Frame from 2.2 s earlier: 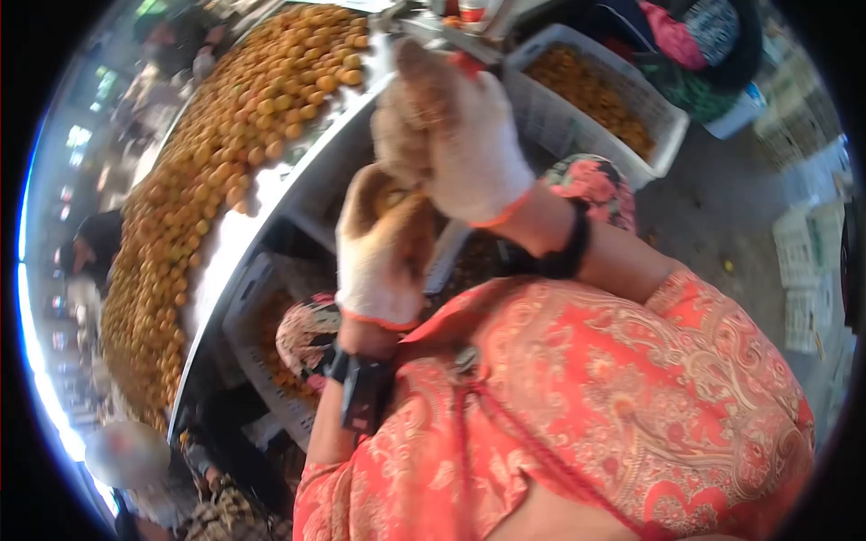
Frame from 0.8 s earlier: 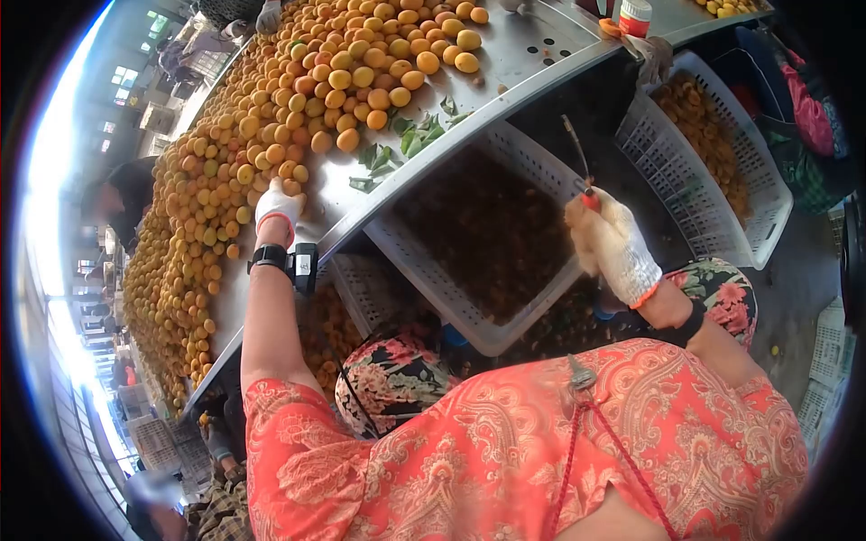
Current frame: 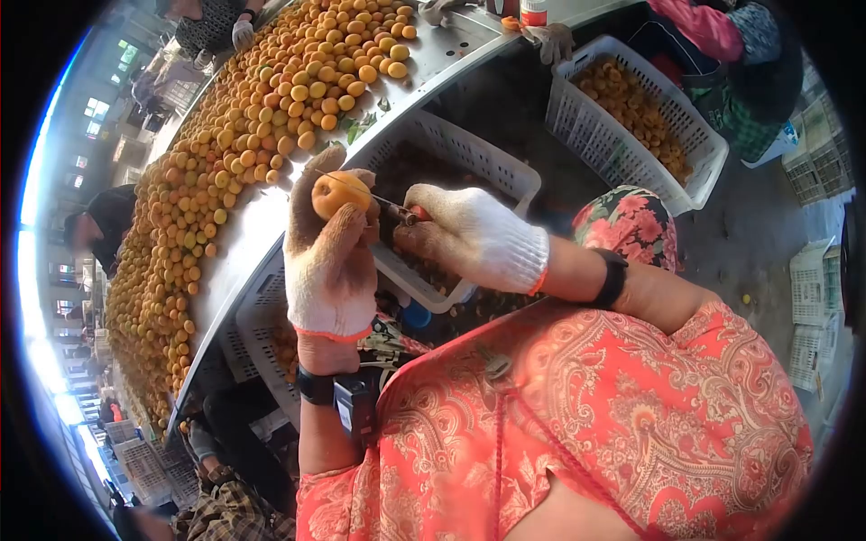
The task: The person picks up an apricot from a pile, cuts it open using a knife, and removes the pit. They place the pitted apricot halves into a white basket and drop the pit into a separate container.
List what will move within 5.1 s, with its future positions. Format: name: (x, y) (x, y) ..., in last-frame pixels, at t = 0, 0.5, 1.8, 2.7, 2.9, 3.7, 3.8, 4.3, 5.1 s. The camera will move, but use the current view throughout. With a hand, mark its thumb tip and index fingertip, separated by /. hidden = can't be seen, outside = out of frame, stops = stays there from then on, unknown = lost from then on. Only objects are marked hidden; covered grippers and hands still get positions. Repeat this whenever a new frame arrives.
red-handled pitting knife: (406, 212) (416, 242) (420, 225) (425, 144) (409, 164) (462, 127) (486, 113) (524, 151) (560, 162)
large apricot: (340, 195) (345, 219) (367, 193) (419, 194) (414, 207) (398, 258) (402, 260) (405, 262) (407, 265)
left hand: (356, 209)/(334, 154) (367, 237)/(336, 175) (328, 197)/(375, 180) (412, 202)/(405, 157) (384, 213)/(409, 177) (357, 227)/(412, 198) (362, 228)/(417, 205) (374, 229)/(411, 228) (386, 227)/(409, 240)
right hand: (398, 238)/(415, 230) (408, 273)/(430, 259) (418, 246)/(422, 223) (402, 168)/(409, 173) (389, 190)/(411, 205) (422, 161)/(443, 164) (438, 147)/(445, 159) (428, 188)/(446, 205) (458, 185)/(462, 224)

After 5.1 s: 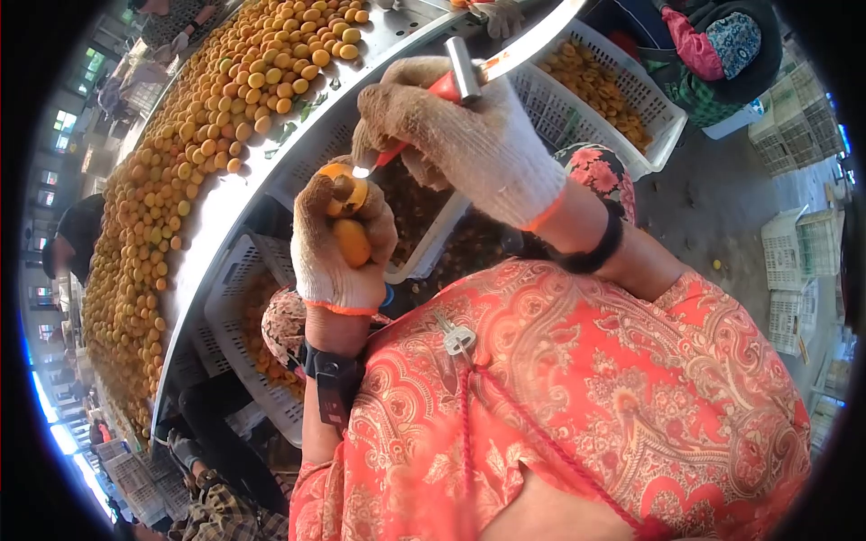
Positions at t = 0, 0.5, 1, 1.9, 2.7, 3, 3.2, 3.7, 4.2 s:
red-handled pitting knife: (463, 78) (470, 89) (458, 97) (392, 206) (378, 235) (397, 188) (418, 142) (433, 129) (409, 159)
large apricot: (345, 214) (343, 213) (348, 208) (360, 239) (323, 215) (332, 210) (341, 192) (364, 169) (328, 209)
apricot half: hidden hidden hidden hidden (308, 192) (305, 185) (293, 186) hidden (221, 257)
left hand: (322, 176)/(345, 188) (303, 178)/(343, 181) (313, 163)/(353, 179) (314, 172)/(351, 168) (278, 191)/(309, 176) (278, 193)/(311, 166) (262, 198)/(297, 165) unknown
right hand: (367, 106)/(376, 145) (386, 114)/(381, 139) (411, 90)/(395, 114) (364, 207)/(344, 183) (353, 236)/(330, 197) (344, 218)/(341, 191) (356, 185)/(349, 181) (376, 153)/(366, 158) (342, 201)/(339, 191)

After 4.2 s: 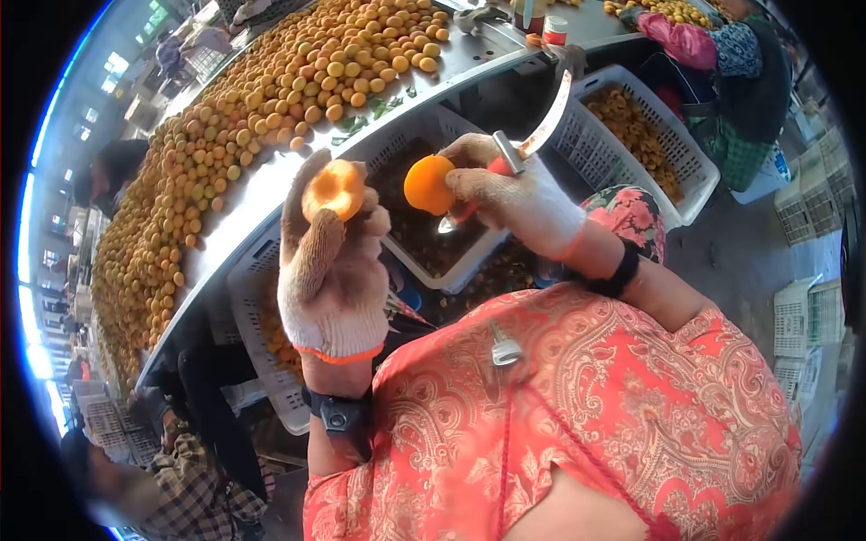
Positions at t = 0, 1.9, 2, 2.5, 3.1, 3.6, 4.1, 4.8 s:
red-handled pitting knife: (510, 158) hidden (548, 144) (588, 132) (592, 131) (537, 155) (505, 158) (504, 142)
large apricot: (430, 184) hidden (488, 148) (542, 124) (551, 121) (358, 210) hidden hidden
apricot half: (333, 191) hidden hidden (458, 55) (459, 64) (459, 71) stops

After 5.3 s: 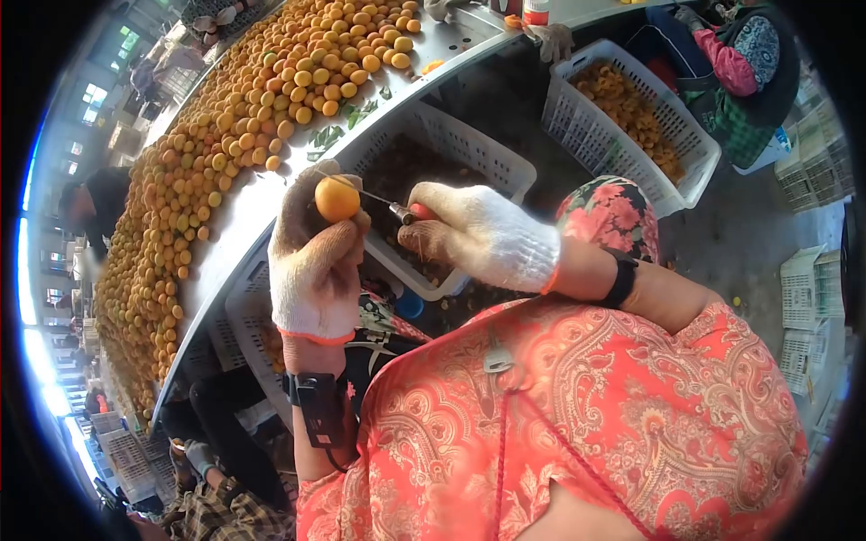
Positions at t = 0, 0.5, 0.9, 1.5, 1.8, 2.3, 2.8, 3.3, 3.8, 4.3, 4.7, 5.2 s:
red-handled pitting knife: (407, 211) (410, 233) (415, 233) (415, 240) (415, 224) (429, 210) (430, 208) (432, 214) (430, 141) (419, 187) (445, 162) (440, 179)
apricot: (337, 197) (333, 218) (338, 213) (344, 214) (367, 197) (383, 178) (386, 171) (365, 183) (389, 212) (414, 240) (433, 262) (443, 281)
left hand: (350, 225)/(331, 167) (346, 239)/(325, 175) (351, 237)/(327, 180) (356, 232)/(332, 186) (343, 212)/(368, 181) (354, 183)/(390, 162) (340, 170)/(384, 161) (336, 177)/(375, 174) (417, 190)/(425, 158) (410, 194)/(445, 187) (399, 198)/(430, 199) (399, 208)/(440, 194)
right hand: (404, 237)/(420, 231) (407, 266)/(423, 259) (416, 264)/(424, 258) (410, 270)/(428, 259) (409, 248)/(429, 238) (424, 235)/(435, 227) (423, 232)/(435, 223) (428, 230)/(435, 215) (419, 176)/(434, 173) (428, 221)/(451, 187) (445, 198)/(467, 178) (439, 220)/(450, 203)

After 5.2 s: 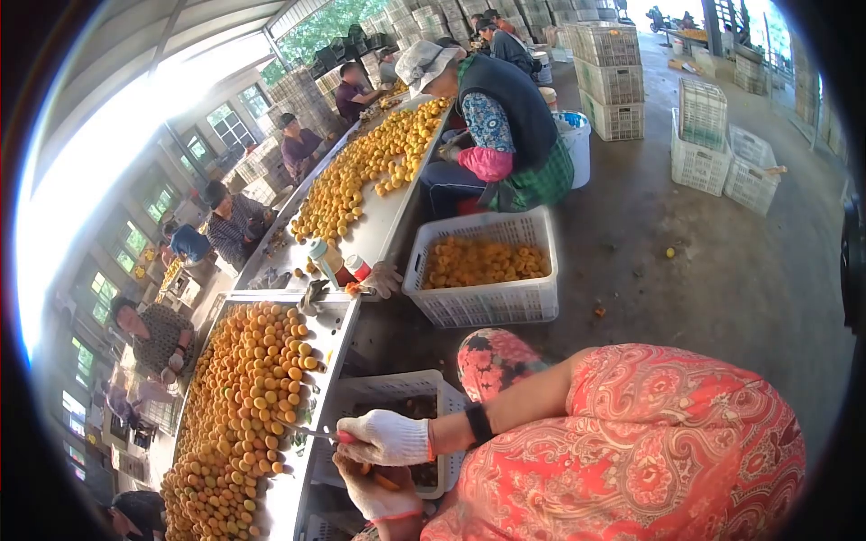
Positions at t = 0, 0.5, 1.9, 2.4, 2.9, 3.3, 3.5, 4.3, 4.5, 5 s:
red-handled pitting knife: (334, 437) (341, 404) (381, 377) (380, 419) (388, 409) (387, 407) (390, 414) (377, 426) (369, 425) (332, 470)
apricot: (382, 477) (363, 464) (365, 470) (368, 479) outside hidden hidden hidden hidden hidden
apricot: (276, 465) (276, 465) (276, 465) (276, 465) (276, 465) (276, 465) (276, 465) (265, 456) (271, 462) (298, 487)
left hand: (333, 457)/(351, 440) (349, 452)/(349, 432) (343, 453)/(364, 447) (339, 458)/(366, 462) outside/(307, 537) outside (275, 482)/(265, 477) (279, 463)/(277, 462) (259, 461)/(260, 454) (305, 492)/(291, 477)
right hand: (344, 453)/(348, 443) (347, 419)/(355, 407) (351, 382)/(358, 395) (363, 437)/(370, 431) (370, 432)/(377, 434) (375, 430)/(384, 434) (385, 438)/(389, 435) (373, 443)/(383, 445) (366, 431)/(377, 435) (339, 480)/(346, 477)

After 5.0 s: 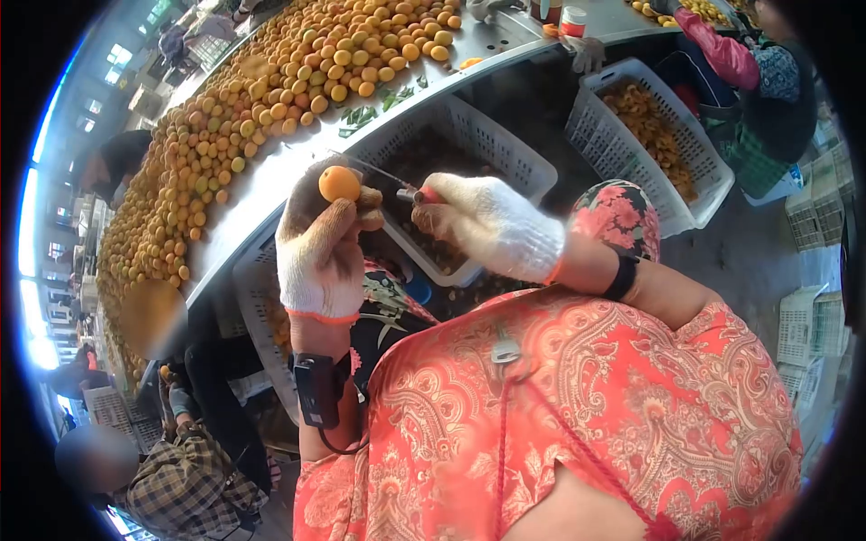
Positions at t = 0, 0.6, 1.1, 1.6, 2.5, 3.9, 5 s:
red-handled pitting knife: (417, 193) (436, 218) (438, 227) (440, 236) (448, 209) (478, 140) (470, 139)
apricot: (340, 185) (358, 197) (363, 203) (365, 208) (405, 180) (462, 198) (428, 216)
left hand: (347, 200)/(339, 163) (377, 207)/(352, 176) (391, 220)/(358, 181) (397, 227)/(360, 187) (372, 183)/(416, 164) (452, 195)/(454, 158) (412, 189)/(432, 199)
right hand: (420, 217)/(425, 216) (432, 245)/(446, 245) (433, 254)/(450, 255) (434, 262)/(452, 261) (445, 234)/(457, 223) (462, 170)/(449, 177) (445, 165)/(461, 168)

